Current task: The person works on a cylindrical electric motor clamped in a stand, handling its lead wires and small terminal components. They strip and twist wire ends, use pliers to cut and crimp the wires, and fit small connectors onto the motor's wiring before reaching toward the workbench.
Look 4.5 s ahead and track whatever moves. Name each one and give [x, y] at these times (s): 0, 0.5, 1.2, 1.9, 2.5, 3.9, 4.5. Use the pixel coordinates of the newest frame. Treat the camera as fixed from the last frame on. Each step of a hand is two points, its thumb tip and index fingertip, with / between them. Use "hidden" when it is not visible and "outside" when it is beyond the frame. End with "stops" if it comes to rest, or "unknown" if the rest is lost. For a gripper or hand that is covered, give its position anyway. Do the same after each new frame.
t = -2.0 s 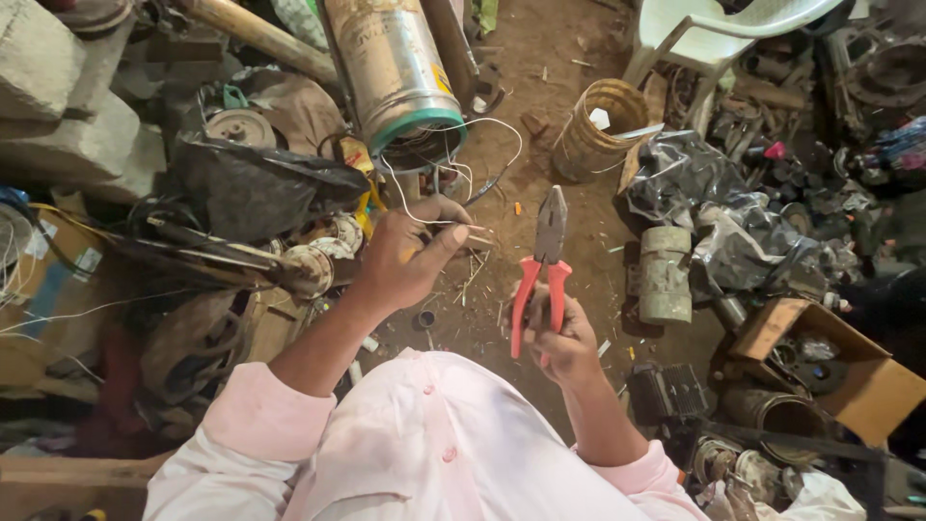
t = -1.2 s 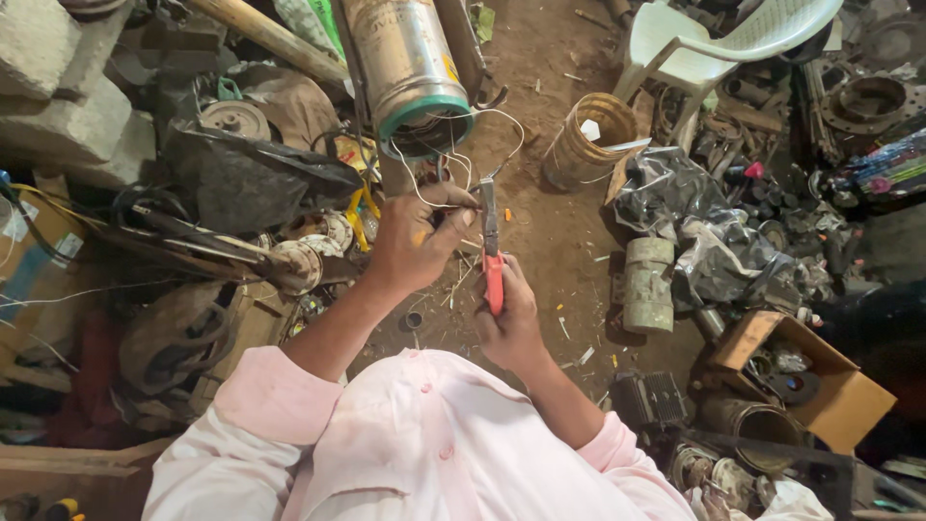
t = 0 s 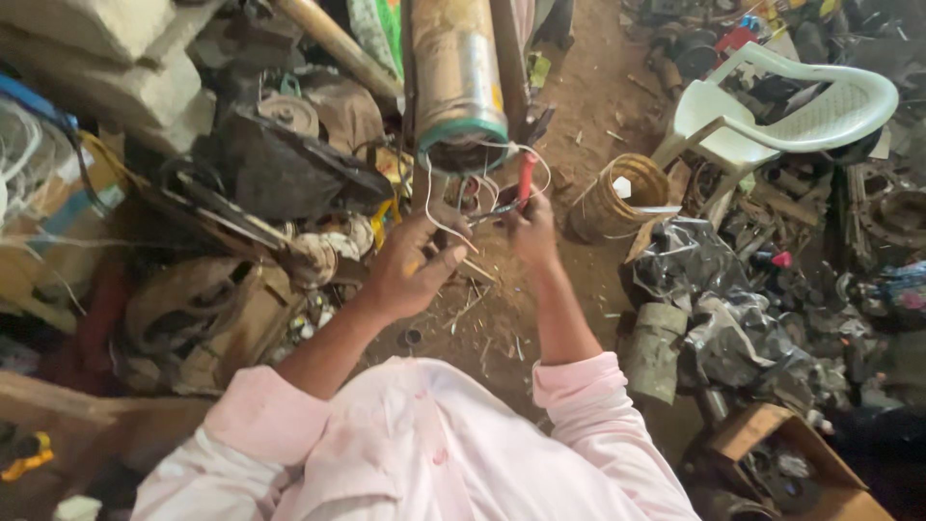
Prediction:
motor lead wires: [449, 224] [447, 187] [459, 210] [452, 175] [479, 209] stops
black tape strip: hidden hidden hidden hidden hidden [71, 403] [395, 320]
left hand: [460, 251]/[462, 234] [438, 245]/[438, 230] [450, 225]/[440, 217] [475, 207]/[469, 148] outside [99, 377]/[88, 381] [375, 316]/[378, 292]
right hand: [485, 185]/[483, 159] [459, 221]/[429, 206] [472, 232]/[459, 211] [520, 180]/[520, 173] [478, 291]/[482, 279] [372, 334]/[367, 311] [404, 331]/[410, 321]

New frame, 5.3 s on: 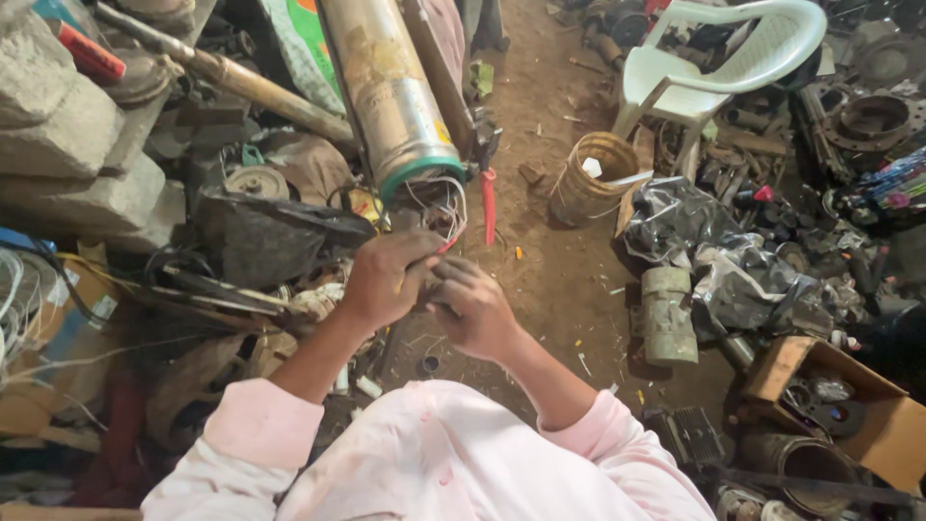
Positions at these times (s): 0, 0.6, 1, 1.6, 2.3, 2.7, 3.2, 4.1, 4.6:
motor lead wires: [451, 236] [460, 236] [457, 228] [455, 226] [460, 234] [457, 232] [425, 210] [435, 209] [434, 205]
black tape strip: [433, 282] [471, 255] [464, 250] [442, 244] [459, 259] [446, 261] [436, 245] [419, 215] [422, 215]
left hand: [428, 260]/[438, 246] [434, 267]/[441, 246] [440, 253]/[445, 243] [434, 252]/[426, 228] [436, 253]/[439, 244] [441, 259]/[442, 246] [439, 247]/[435, 233] [440, 221]/[445, 227] [438, 239]/[442, 212]
right hand: [434, 307]/[431, 297] [484, 249]/[478, 242] [461, 228]/[459, 218] [437, 239]/[434, 228] [463, 262]/[460, 263] [476, 260]/[476, 244] [441, 243]/[435, 215] [448, 218]/[430, 216] [465, 220]/[453, 214]

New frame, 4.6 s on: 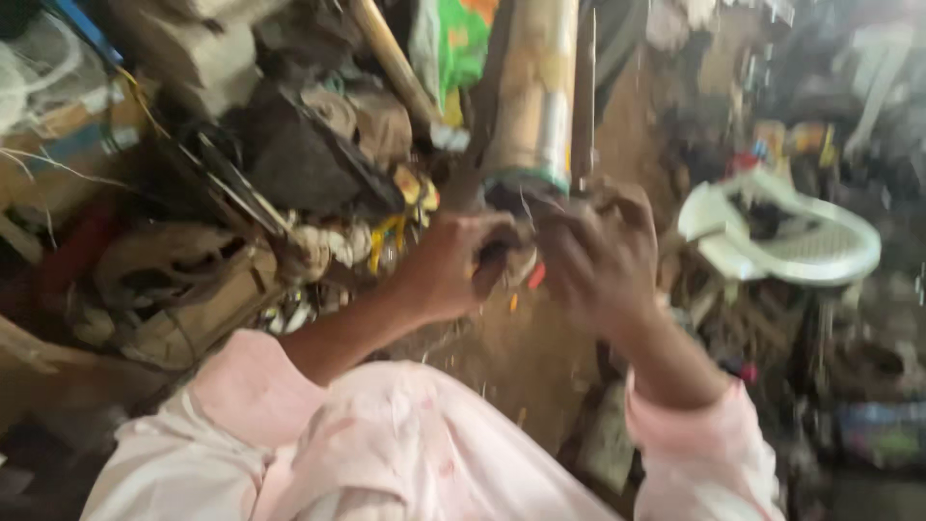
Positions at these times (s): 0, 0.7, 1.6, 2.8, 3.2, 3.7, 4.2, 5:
motor lead wires: [521, 224] [516, 240] [523, 236] [527, 247] [529, 244] [528, 235] stops
black tape strip: [501, 227] [505, 229] [506, 200] [513, 215] [510, 236] [511, 216] hidden hidden
left hand: [501, 256]/[519, 234] [507, 244]/[514, 244] [516, 253]/[525, 226] [514, 255]/[515, 228] [520, 245]/[525, 236] [522, 224]/[516, 233] [512, 255]/[521, 237] [519, 236]/[515, 237]
right hand: [540, 253]/[535, 242] [541, 261]/[525, 226] [531, 212]/[525, 199] [528, 219]/[536, 213] [551, 245]/[537, 219] [526, 271]/[523, 273] [528, 221]/[525, 207] [530, 263]/[526, 265]

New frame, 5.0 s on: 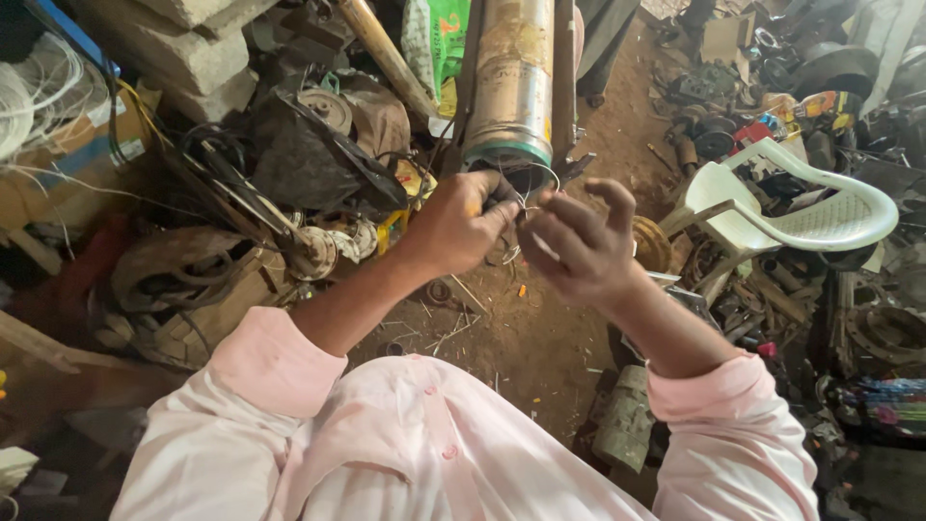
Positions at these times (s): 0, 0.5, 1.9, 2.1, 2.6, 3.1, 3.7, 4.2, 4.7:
motor lead wires: [521, 205] [518, 214] [516, 220] [517, 211] [515, 207] [525, 238] stops
yellow-handled scissors: outside outside outside outside outside outside outside [137, 335] [359, 345]
left hand: [516, 210]/[513, 212] [502, 229]/[510, 199] [504, 226]/[515, 206] [506, 218]/[513, 204] [513, 223]/[514, 219] [313, 294]/[306, 276] [3, 352]/outside [143, 317]/[135, 315] [383, 352]/[376, 327]
right hand: [528, 235]/[523, 236] [521, 195]/[527, 181] [530, 205]/[517, 186] [531, 199]/[521, 187] [545, 234]/[531, 215] [483, 477]/[433, 496] [406, 479]/[361, 492] [361, 378]/[336, 352] [411, 352]/[396, 329]

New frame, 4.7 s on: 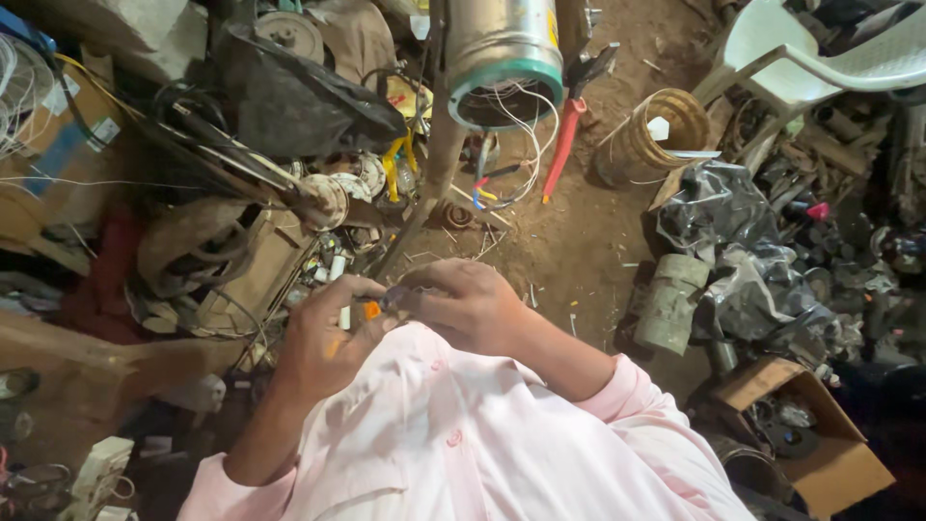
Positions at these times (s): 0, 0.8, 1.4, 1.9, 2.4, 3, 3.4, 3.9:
yellow-handled scissors: [369, 310] [364, 300] [405, 289] [379, 285] [391, 273] [370, 261] [284, 296] [141, 371]
black tape strip: [396, 301] [385, 312] [433, 254] [430, 259] [455, 269] [406, 286] [382, 303] [350, 326]
left hand: [391, 318]/[379, 293] [382, 302]/[383, 297] [392, 314]/[394, 300] [382, 296]/[367, 265] [408, 288]/[385, 277] [399, 296]/[389, 284] [333, 266]/[319, 274] [132, 316]/[152, 320]
right hand: [418, 315]/[396, 298] [433, 310]/[433, 281] [441, 242]/[439, 242] [444, 242]/[445, 244] [484, 249]/[483, 246] [419, 294]/[406, 250] [347, 292]/[342, 293] [327, 360]/[335, 347]

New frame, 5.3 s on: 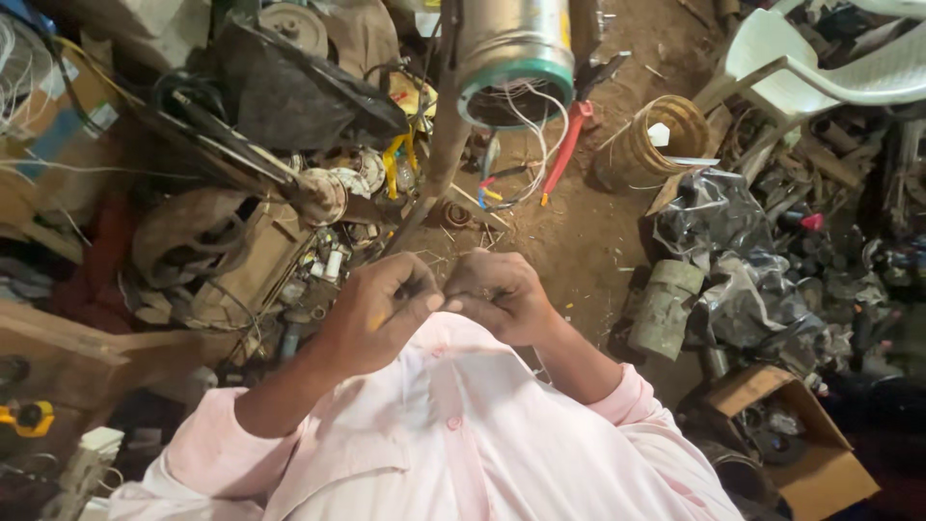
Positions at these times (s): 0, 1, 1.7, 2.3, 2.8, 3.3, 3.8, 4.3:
motor lead wires: [524, 181] [531, 142] [537, 153] [526, 137] [525, 134] [517, 119] [517, 137] [524, 119]
black tape strip: [443, 301] [515, 160] [538, 206] [526, 203] [495, 100] [493, 123] [518, 117] [520, 156]
left hand: [434, 296]/[424, 294] [502, 169]/[497, 134] [505, 187]/[514, 166] [504, 173]/[505, 149] [495, 164]/[516, 130] [516, 140]/[526, 138] [497, 167]/[501, 142] [509, 138]/[517, 126]
right hand: [447, 304]/[453, 299] [518, 161]/[520, 154] [549, 183]/[536, 183] [524, 195]/[531, 173] [509, 94]/[511, 69] [528, 142]/[504, 130] [525, 112]/[517, 87] [538, 110]/[518, 61]

